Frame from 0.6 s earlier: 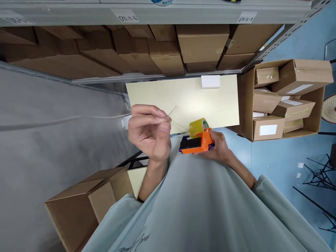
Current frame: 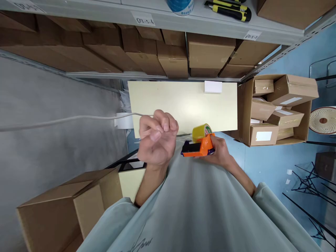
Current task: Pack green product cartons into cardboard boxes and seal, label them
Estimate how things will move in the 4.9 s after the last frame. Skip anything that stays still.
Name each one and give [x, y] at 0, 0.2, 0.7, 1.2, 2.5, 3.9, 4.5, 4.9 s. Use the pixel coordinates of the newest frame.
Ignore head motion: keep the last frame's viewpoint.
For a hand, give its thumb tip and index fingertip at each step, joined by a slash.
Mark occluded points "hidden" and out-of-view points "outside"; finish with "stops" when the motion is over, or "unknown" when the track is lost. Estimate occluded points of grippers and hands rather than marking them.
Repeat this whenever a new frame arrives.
orange and blue tape dispenser: [199, 143] [194, 143] [192, 134] [187, 97] outside outside hidden hidden
left hand: [159, 131]/[158, 134] [138, 129]/[141, 133] [118, 109]/[123, 113] [132, 108]/[138, 112] [148, 0]/outside [18, 137]/[22, 139] outside outside
right hand: [191, 157]/[204, 148] [188, 154]/[202, 148] [190, 139]/[200, 138] [186, 110]/[198, 105] [185, 28]/[198, 10] [89, 100]/[74, 66] outside outside

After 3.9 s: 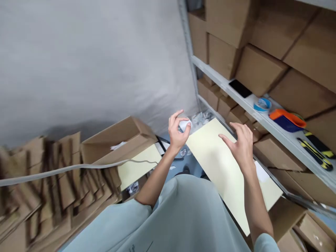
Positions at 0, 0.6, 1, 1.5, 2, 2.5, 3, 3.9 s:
left hand: [191, 122]/[188, 122] [33, 216]/[37, 215] outside outside outside outside outside [139, 250]/outside
right hand: [221, 135]/[228, 124] [86, 182]/[90, 167] outside/[18, 251] outside outside outside outside [141, 250]/[142, 245]

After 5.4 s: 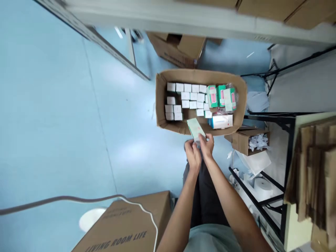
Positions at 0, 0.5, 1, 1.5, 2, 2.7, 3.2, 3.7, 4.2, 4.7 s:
green product carton: [197, 131] [266, 227] outside outside outside outside outside outside outside outside
left hand: [193, 142]/[194, 141] [236, 190]/[220, 162] outside outside outside outside outside outside outside outside
right hand: [200, 134]/[202, 135] outside/[279, 246] outside outside outside outside outside outside outside outside

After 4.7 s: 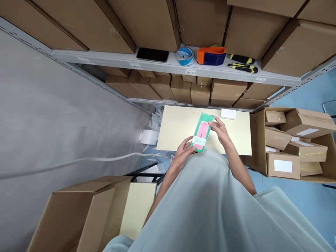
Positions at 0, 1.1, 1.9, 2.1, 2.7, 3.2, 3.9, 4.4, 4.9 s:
right hand: [208, 122]/[208, 117] [210, 122]/[208, 115] [209, 125]/[210, 117] [213, 122]/[210, 115] [210, 125]/[209, 120] stops

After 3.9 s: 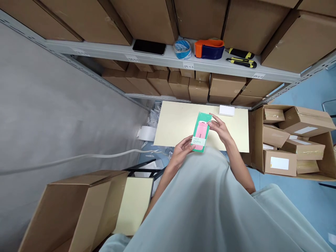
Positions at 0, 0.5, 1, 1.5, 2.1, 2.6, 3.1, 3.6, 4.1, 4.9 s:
green product carton: [201, 132] [201, 130] [202, 129] [199, 132] [195, 127] [170, 117] [164, 111] stops
left hand: [195, 145]/[193, 137] [190, 140]/[195, 136] [195, 142]/[195, 135] [192, 137]/[190, 125] [188, 137]/[185, 130] [167, 125]/[164, 123] [161, 119]/[158, 116] [127, 122]/[129, 123] [110, 210]/[118, 208] outside
right hand: [209, 123]/[208, 113] [209, 121]/[207, 111] [208, 122]/[210, 112] [205, 139]/[204, 123] [198, 119]/[200, 115] [169, 108]/[175, 109] [165, 105]/[170, 106] [160, 106]/[166, 108] [139, 165]/[144, 161] outside

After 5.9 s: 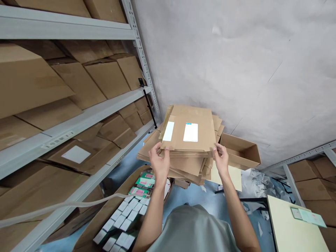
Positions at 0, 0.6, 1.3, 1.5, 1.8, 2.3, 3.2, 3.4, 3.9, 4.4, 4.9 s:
small cardboard box with white labels: [188, 130] [231, 143] [328, 237] outside outside outside outside outside outside outside outside
left hand: [166, 148]/[160, 144] [218, 162]/[214, 154] outside/[335, 215] outside outside outside outside outside outside outside outside
right hand: [214, 147]/[214, 144] [268, 179]/[265, 173] outside outside outside outside outside outside outside outside outside

